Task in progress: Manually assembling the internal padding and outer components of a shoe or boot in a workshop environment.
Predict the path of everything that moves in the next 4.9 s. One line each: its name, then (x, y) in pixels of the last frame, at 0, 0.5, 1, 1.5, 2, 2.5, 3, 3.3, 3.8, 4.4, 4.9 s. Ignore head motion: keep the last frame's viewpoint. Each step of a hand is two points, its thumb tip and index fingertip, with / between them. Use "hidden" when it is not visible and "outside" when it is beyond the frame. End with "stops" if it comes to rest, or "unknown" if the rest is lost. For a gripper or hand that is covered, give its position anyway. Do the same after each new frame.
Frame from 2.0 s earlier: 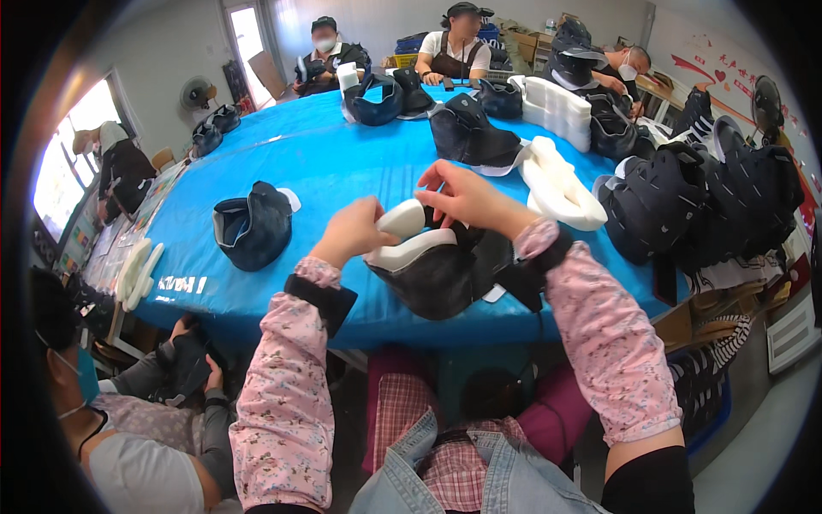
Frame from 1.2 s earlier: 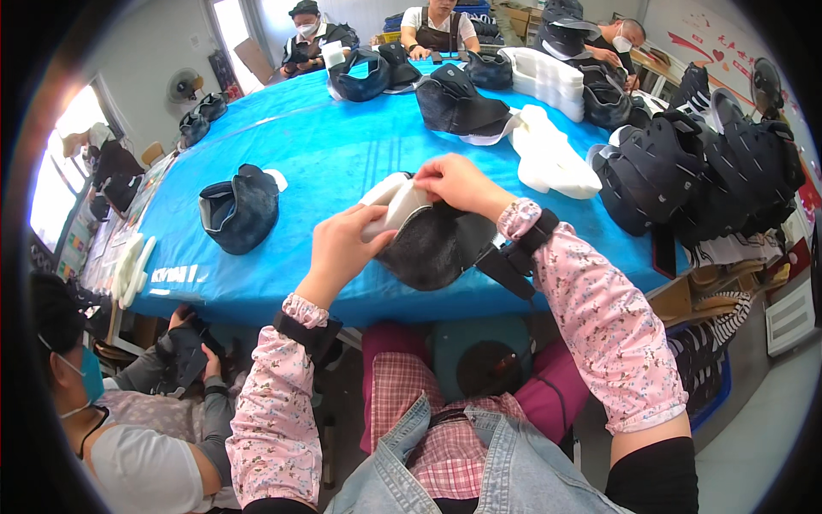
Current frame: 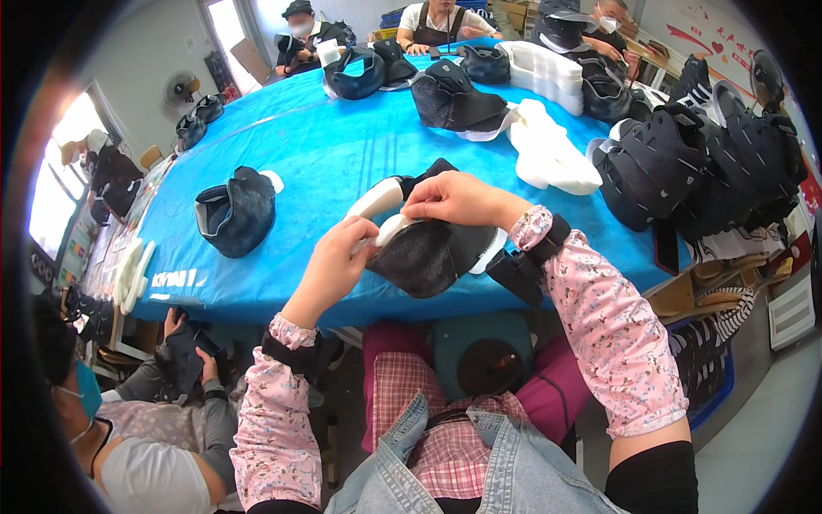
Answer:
black boot upper with white foam padding: (426, 242) (418, 241) (421, 242) (414, 226) (421, 224) (421, 227) (436, 213) (442, 230) (429, 237) (433, 254) (437, 232)
left hand: (370, 244)/(373, 229) (371, 262)/(371, 244) (412, 292)/(415, 241) (420, 284)/(414, 275) (424, 303)/(422, 270) (409, 278)/(406, 267) (368, 269)/(367, 246) (376, 258)/(374, 246) (379, 249)/(363, 224) (402, 277)/(386, 270) (447, 285)/(442, 252)
right hand: (409, 216)/(405, 210) (413, 232)/(415, 218) (461, 214)/(449, 204) (454, 282)/(468, 274) (494, 268)/(476, 242) (465, 262)/(477, 240) (426, 308)/(453, 254) (427, 339)/(447, 286) (426, 324)/(430, 285) (452, 361)/(449, 311) (480, 323)/(466, 293)

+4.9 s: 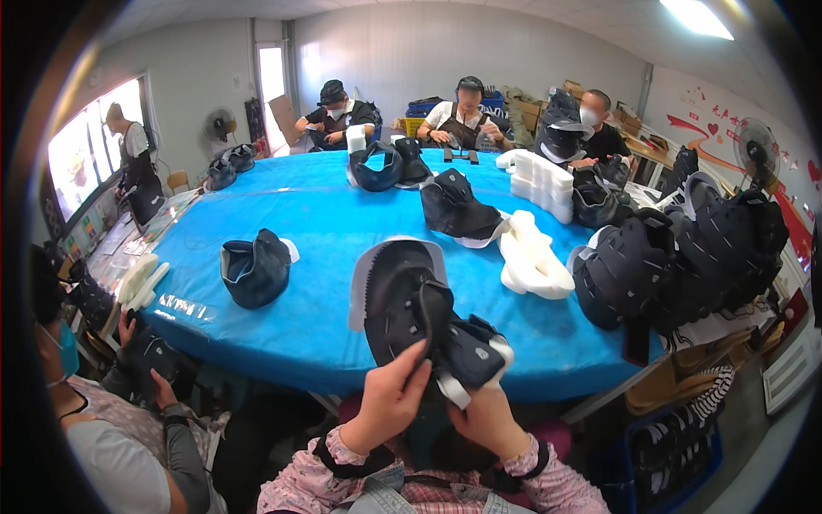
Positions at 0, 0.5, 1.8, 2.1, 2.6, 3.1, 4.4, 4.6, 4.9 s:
black boot upper with white foam padding: (424, 319) (446, 288) (365, 321) (396, 322) (380, 319) (414, 326) (390, 314) stops
left hand: (426, 361)/(425, 335) (444, 379)/(427, 324) (397, 385)/(391, 366) (413, 379)/(413, 362) (396, 363)/(399, 345) (403, 374)/(407, 358) (322, 357)/(334, 326) (338, 371)/(335, 335) (338, 365)/(338, 338)
right hand: (453, 400)/(443, 372) (447, 343)/(446, 304) (477, 331)/(460, 322) (524, 308)/(513, 314) (485, 331)/(472, 305) (518, 293)/(512, 279) (509, 362)/(507, 339) (511, 321)/(487, 315) (491, 347)/(480, 339)

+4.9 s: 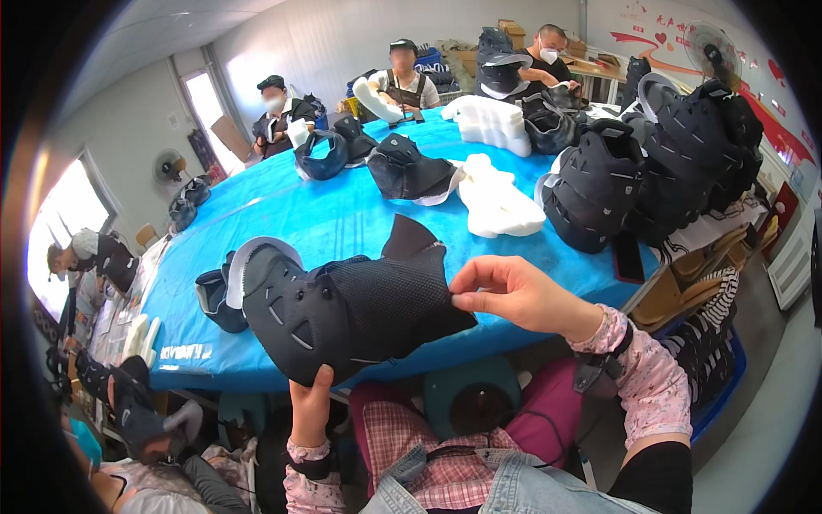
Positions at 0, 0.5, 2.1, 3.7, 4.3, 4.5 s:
black boot upper with white foam padding: (353, 306) (337, 312) (368, 270) (365, 279) (368, 286) (369, 286)
left hand: (324, 363)/(319, 338) (337, 386)/(331, 367) (373, 355)/(393, 317) (371, 356)/(359, 357) (374, 359)/(366, 366) (374, 357)/(367, 360)
right hand: (459, 307)/(448, 301) (462, 298)/(445, 301) (400, 358)/(379, 349) (405, 343)/(394, 343) (398, 354)/(390, 335) (395, 358)/(391, 345)

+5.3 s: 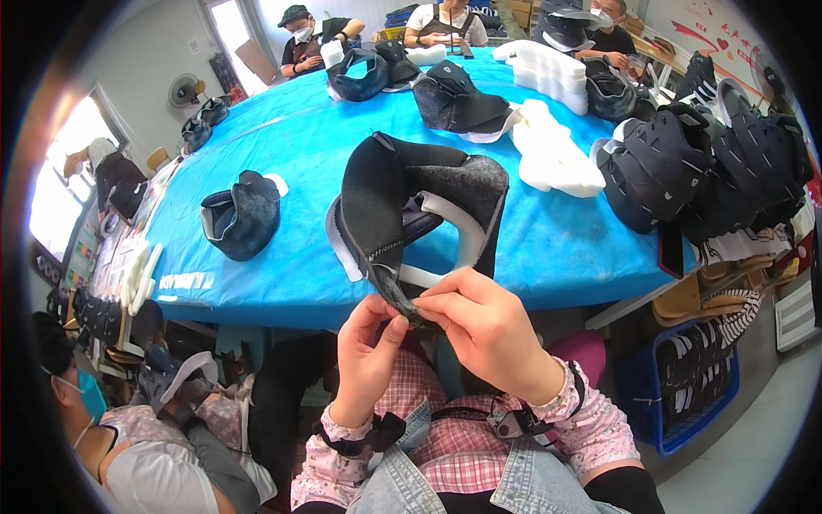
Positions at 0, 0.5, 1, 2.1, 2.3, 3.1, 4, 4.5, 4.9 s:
left hand: (408, 316)/(399, 313) (416, 324)/(399, 318) (405, 317)/(399, 314) (405, 311)/(395, 308) (389, 318)/(372, 320) (391, 301)/(392, 291) (403, 301)/(389, 300) (403, 314)/(395, 315) (412, 313)/(392, 311)
right hand: (434, 312)/(430, 302) (430, 318)/(430, 309) (430, 304)/(433, 295) (427, 304)/(429, 297) (424, 303)/(428, 295) (427, 310)/(426, 299) (422, 299)/(427, 293) (418, 314)/(428, 306) (419, 311)/(426, 304)

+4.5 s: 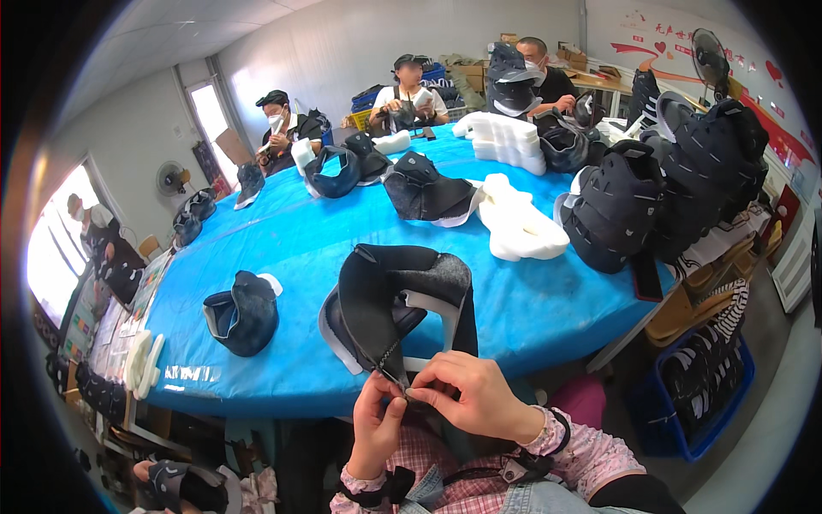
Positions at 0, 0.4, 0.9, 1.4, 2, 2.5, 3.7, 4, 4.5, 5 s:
black boot upper with white foam padding: (398, 312) (397, 311) (398, 317) (401, 311) (402, 317) (414, 326) (513, 344) (520, 347) (518, 339) (502, 352)
left hand: (403, 392)/(396, 394) (411, 390)/(393, 390) (409, 399)/(398, 399) (392, 385)/(384, 381) (376, 359)/(372, 356) (367, 339)/(368, 330) (504, 357)/(510, 342) (512, 351)/(523, 304) (518, 353)/(528, 311) (401, 290)/(393, 244)
right hand: (415, 390)/(423, 382) (416, 387)/(421, 380) (430, 401)/(431, 390) (423, 377)/(424, 370) (454, 369)/(453, 344) (461, 342)/(451, 316) (564, 334)/(576, 320) (541, 345)/(540, 317) (535, 335)/(546, 326) (563, 337)/(585, 319)

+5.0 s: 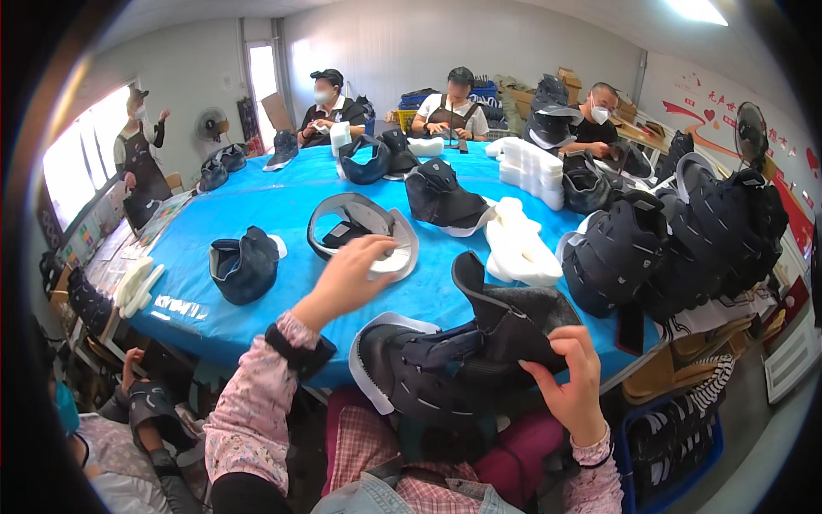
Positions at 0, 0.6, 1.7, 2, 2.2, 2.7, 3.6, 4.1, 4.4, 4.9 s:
black boot upper with white foam padding: (465, 357) (462, 362) (458, 354) (464, 352) (460, 353) (441, 357) (440, 417) (526, 406) (525, 402) (521, 400)
black shoe upper with grey edging: (360, 231) (360, 236) (306, 218) (306, 218) (306, 218) (306, 218) (306, 218) (306, 218) (308, 218) (330, 212)
left hand: (390, 280)/(394, 236) (326, 246)/(336, 245) (339, 336)/(334, 320) (329, 335)/(326, 315) (332, 335)/(328, 315) (358, 373)/(348, 355) (325, 443)/(377, 420) (296, 264)/(303, 261) (298, 213)/(261, 225) (303, 244)/(289, 218)
right hand: (527, 359)/(551, 346) (526, 386)/(554, 376) (507, 380)/(543, 374) (498, 374)/(534, 358) (484, 374)/(520, 356) (493, 368)/(526, 370) (563, 348)/(580, 346) (621, 368)/(634, 368) (626, 366)/(638, 366) (616, 360)/(631, 359)

